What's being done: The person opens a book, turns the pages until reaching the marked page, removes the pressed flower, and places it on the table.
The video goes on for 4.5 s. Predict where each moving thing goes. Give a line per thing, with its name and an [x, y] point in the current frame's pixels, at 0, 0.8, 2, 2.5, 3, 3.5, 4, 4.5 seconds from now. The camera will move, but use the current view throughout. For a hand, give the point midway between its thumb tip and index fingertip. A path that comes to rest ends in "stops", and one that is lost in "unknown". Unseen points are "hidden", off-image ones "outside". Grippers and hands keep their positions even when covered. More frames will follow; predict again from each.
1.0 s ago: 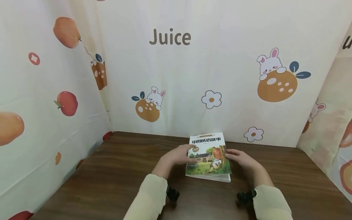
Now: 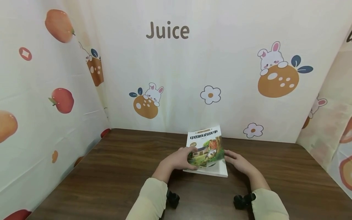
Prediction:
illustrated Chinese paperback book: [206, 151] [191, 150] [191, 152] [192, 152] [190, 151] [190, 152] [187, 151] [187, 151]
left hand: [198, 159] [162, 149] [184, 159] [196, 163] [201, 160] [177, 142] [153, 159] [157, 156]
right hand: [225, 154] [222, 159] [223, 164] [221, 157] [221, 157] [222, 161] stops

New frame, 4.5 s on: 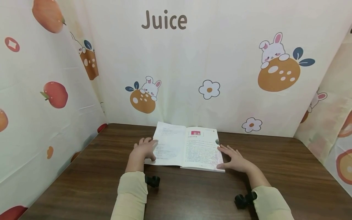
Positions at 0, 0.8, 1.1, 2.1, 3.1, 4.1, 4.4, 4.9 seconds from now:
left hand: [155, 152] [158, 154] [158, 154] [187, 145] [204, 151] [152, 150] [156, 150] [158, 151]

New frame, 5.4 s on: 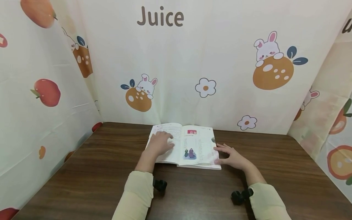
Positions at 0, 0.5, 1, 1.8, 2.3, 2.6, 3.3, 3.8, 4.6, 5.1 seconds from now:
left hand: [173, 143] [203, 158] [207, 158] [170, 128] [149, 153] [153, 153] [154, 152] [165, 147] [209, 158] [208, 154]

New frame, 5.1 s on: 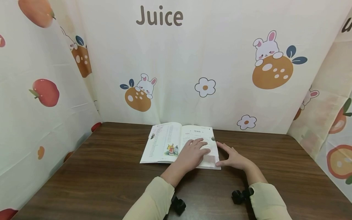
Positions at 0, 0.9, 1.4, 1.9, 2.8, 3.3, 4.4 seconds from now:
left hand: [207, 154] [151, 145] [143, 158] [143, 159] [180, 153] [184, 153] [205, 163]

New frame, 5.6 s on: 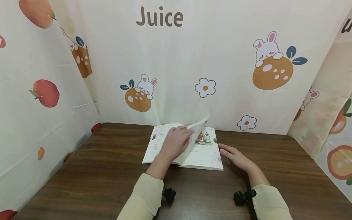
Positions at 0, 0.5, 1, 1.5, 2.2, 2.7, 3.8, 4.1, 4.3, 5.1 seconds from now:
left hand: [191, 136] [158, 141] [153, 154] [151, 151] [158, 142] [201, 155] [173, 140] [153, 145] [146, 153] [150, 157]

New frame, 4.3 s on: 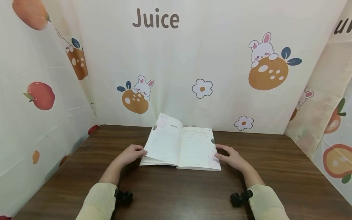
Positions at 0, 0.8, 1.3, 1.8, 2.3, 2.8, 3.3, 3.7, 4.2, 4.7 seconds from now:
left hand: [144, 155] [147, 159] [146, 161] [150, 158] [152, 160] [175, 157] [210, 165] [210, 161] [197, 144] [179, 135]
right hand: [216, 151] [216, 158] [216, 160] [216, 162] [216, 162] [216, 161] [216, 160] [217, 158] stops

